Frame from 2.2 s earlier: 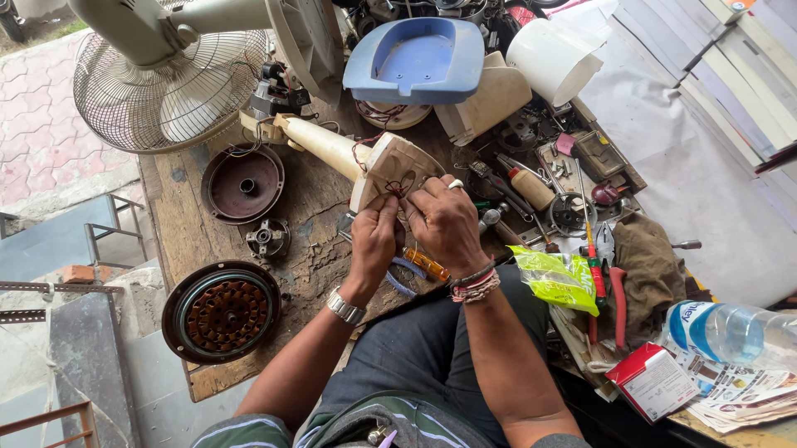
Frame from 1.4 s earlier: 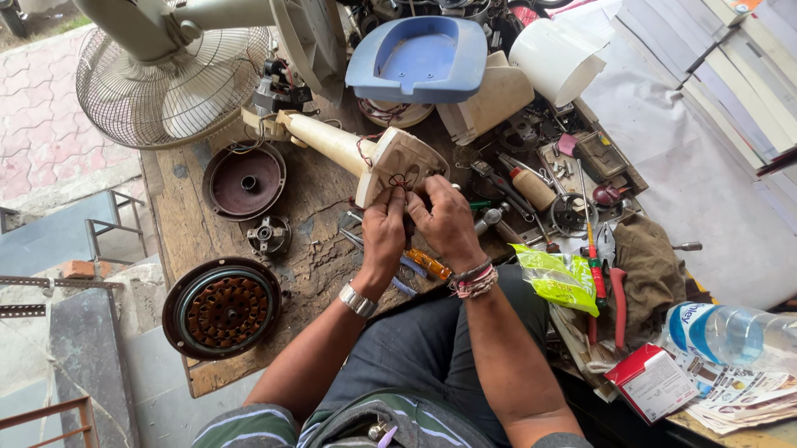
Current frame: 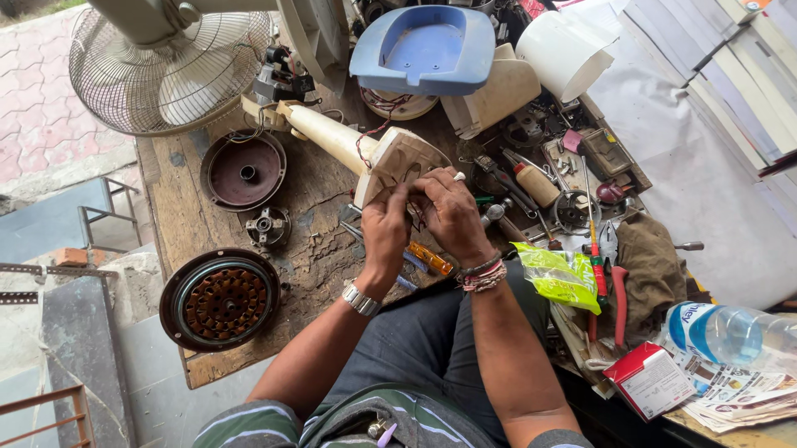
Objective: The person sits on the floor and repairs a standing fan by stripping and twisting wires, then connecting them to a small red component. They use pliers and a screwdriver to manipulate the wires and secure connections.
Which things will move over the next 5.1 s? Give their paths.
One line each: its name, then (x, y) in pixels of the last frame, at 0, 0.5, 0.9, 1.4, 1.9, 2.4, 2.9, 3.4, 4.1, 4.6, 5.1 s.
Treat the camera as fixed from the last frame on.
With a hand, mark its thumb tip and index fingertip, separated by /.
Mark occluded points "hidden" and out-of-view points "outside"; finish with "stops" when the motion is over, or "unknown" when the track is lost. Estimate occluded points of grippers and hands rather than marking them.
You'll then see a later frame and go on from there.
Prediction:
thin red and black twisted wire: (410, 190) (407, 187) (403, 198) (402, 197) (416, 197) (410, 194) (410, 192) (414, 190) (415, 187) (410, 197) (396, 210)
left hand: (397, 189)/(411, 194) (412, 206)/(418, 204) (397, 211)/(395, 206) (402, 214)/(400, 207) (395, 202)/(411, 184) (396, 180)/(413, 167) (409, 184)/(419, 145) (409, 178)/(415, 151) (405, 183)/(401, 181) (405, 192)/(408, 187) (407, 232)/(397, 224)
right hand: (420, 195)/(415, 183) (423, 190)/(419, 182) (423, 197)/(417, 187) (408, 209)/(403, 202) (420, 196)/(416, 191) (418, 198)/(420, 189) (412, 200)/(412, 195) (417, 196)/(420, 187) (429, 178)/(428, 162) (410, 195)/(407, 192) (403, 207)/(398, 207)

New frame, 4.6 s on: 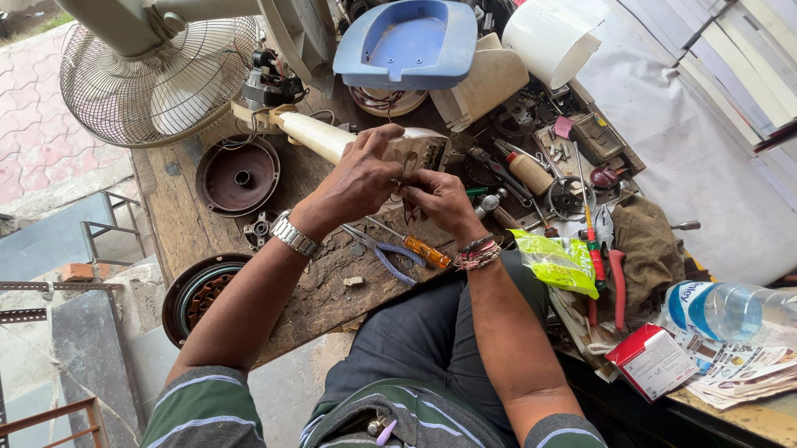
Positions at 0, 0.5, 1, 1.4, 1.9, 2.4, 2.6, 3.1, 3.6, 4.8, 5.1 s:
thin red and black twisted wire: (403, 192) (390, 205) (391, 197) (395, 198) (393, 193) (407, 190) (406, 191) (400, 194) (410, 191) (399, 198) (395, 195)
left hand: (398, 187)/(400, 182) (401, 227)/(391, 219) (386, 208)/(377, 218) (386, 202)/(380, 209) (387, 199)/(381, 204) (404, 190)/(397, 199) (402, 188)/(391, 197) (397, 179)/(396, 177) (397, 181)/(394, 175) (392, 189)/(392, 186) (386, 211)/(396, 211)
right hand: (403, 190)/(400, 187) (397, 202)/(392, 202) (399, 204)/(403, 192) (414, 193)/(408, 191) (400, 203)/(402, 189) (411, 191)/(413, 184) (413, 188)/(416, 185) (404, 195)/(401, 190) (422, 197)/(429, 194) (403, 195)/(396, 188) (409, 195)/(401, 183)

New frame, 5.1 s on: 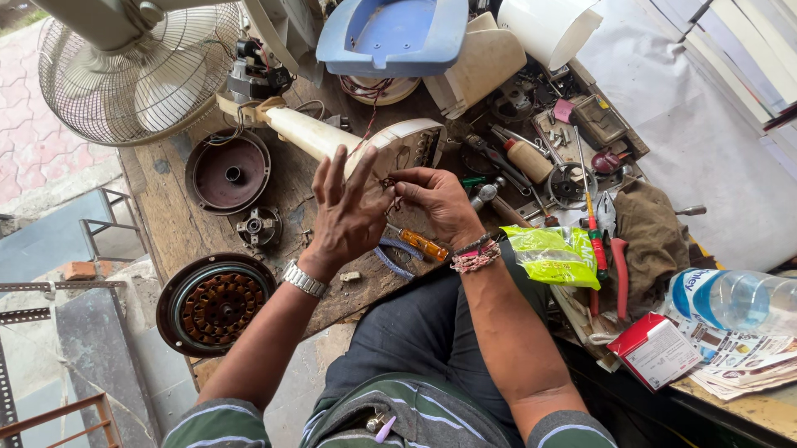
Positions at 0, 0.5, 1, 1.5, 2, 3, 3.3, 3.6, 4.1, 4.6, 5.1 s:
left hand: (379, 204)/(390, 204) (391, 184)/(408, 168) (391, 179)/(399, 147) (390, 181)/(394, 171) (395, 190)/(393, 178) (397, 184)/(392, 176) (397, 191)/(390, 185) (395, 190)/(386, 189) (393, 192)/(398, 178) (390, 176)/(390, 176) (389, 180)/(388, 174)
right hand: (402, 187)/(394, 174) (399, 188)/(393, 179) (405, 193)/(404, 193) (405, 187)/(407, 182) (401, 190)/(408, 186) (407, 180)/(410, 166) (400, 183)/(399, 178) (407, 175)/(404, 173) (411, 176)/(407, 176) (395, 184)/(398, 178) (401, 189)/(398, 178)

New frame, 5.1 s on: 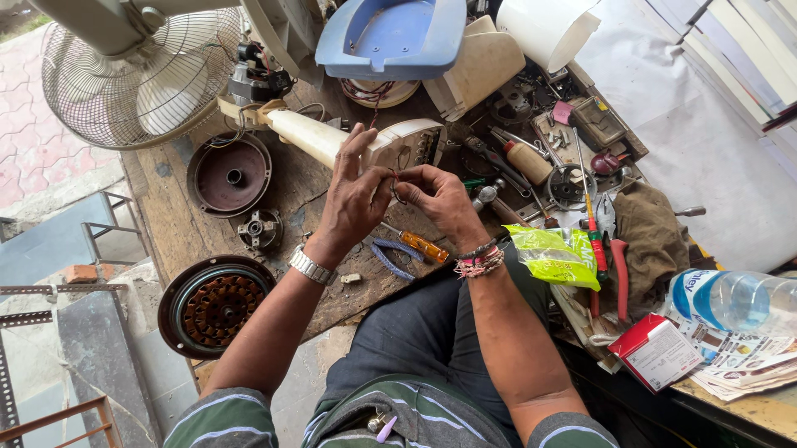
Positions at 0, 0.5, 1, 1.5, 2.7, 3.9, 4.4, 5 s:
left hand: (389, 182)/(388, 176) (380, 183)/(392, 148) (380, 188)/(388, 156) (387, 190)/(389, 165) (398, 185)/(383, 190) (400, 183)/(394, 170) stops
right hand: (401, 190)/(399, 180) (414, 192)/(413, 188) (404, 191)/(408, 174) (401, 194)/(396, 194) (401, 173)/(398, 177) (401, 189)/(402, 180) (413, 182)/(411, 186) (404, 175)/(404, 173)

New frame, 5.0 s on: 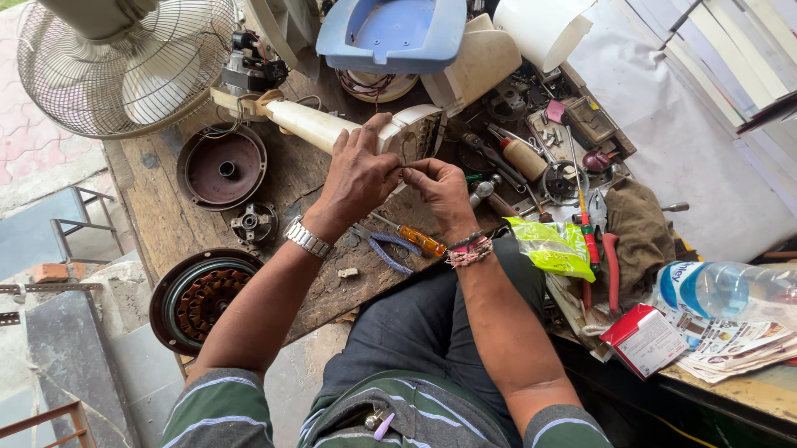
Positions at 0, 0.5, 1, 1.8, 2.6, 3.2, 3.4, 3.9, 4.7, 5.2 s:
thin red and black twisted wire: (402, 168) (406, 168) (410, 171) (409, 174) (408, 177) (420, 168) stops
large red-handled pliers: (599, 249) (599, 249) (599, 249) (599, 249) (599, 249) (599, 249) (599, 249) (599, 249) (601, 251) (712, 204)
left hand: (403, 177)/(393, 169) (402, 172)/(394, 165) (403, 170)/(393, 167) (405, 171)/(396, 166) (399, 180)/(394, 170) (405, 160)/(396, 159) (406, 165)/(395, 162) (401, 159)/(391, 165) (397, 164)/(392, 168) (405, 161)/(395, 161)
right hand: (402, 170)/(401, 168) (411, 168)/(408, 162) (419, 170)/(416, 169) (415, 172)/(410, 184) (409, 172)/(405, 182) (406, 243)/(392, 228) (406, 245)/(398, 220) (426, 211)/(435, 211) (613, 283)/(627, 262) (692, 272)/(701, 273)

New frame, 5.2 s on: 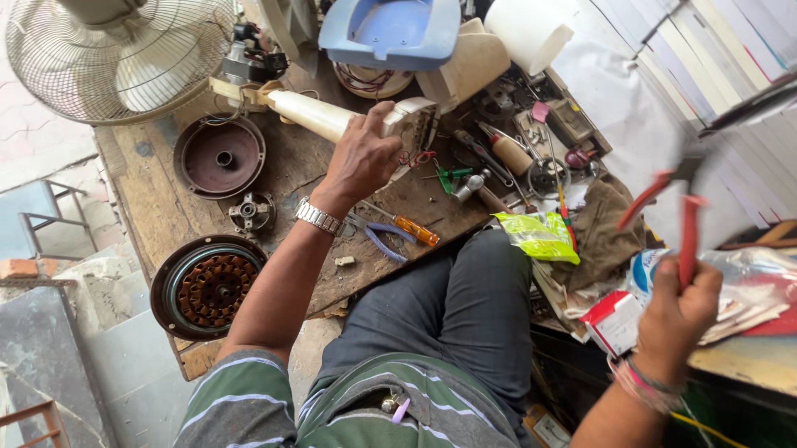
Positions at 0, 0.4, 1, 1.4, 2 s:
cream plastic fan stand with motor: (342, 123) (343, 123) (344, 126) (321, 111) (322, 102)
thin red and black twisted wire: (418, 158) (420, 158) (416, 158) (375, 138) (377, 127)
large red-handled pliers: (675, 197) (537, 188) (499, 192) (462, 208) (431, 184)
left hand: (402, 154)/(392, 154) (401, 157)/(390, 158) (397, 166)/(393, 162) (378, 124)/(367, 130) (374, 112)/(369, 105)
right hand: (658, 256)/(666, 258) (531, 254)/(532, 221) (489, 248)/(491, 204) (470, 258)/(455, 231) (456, 210)/(416, 194)

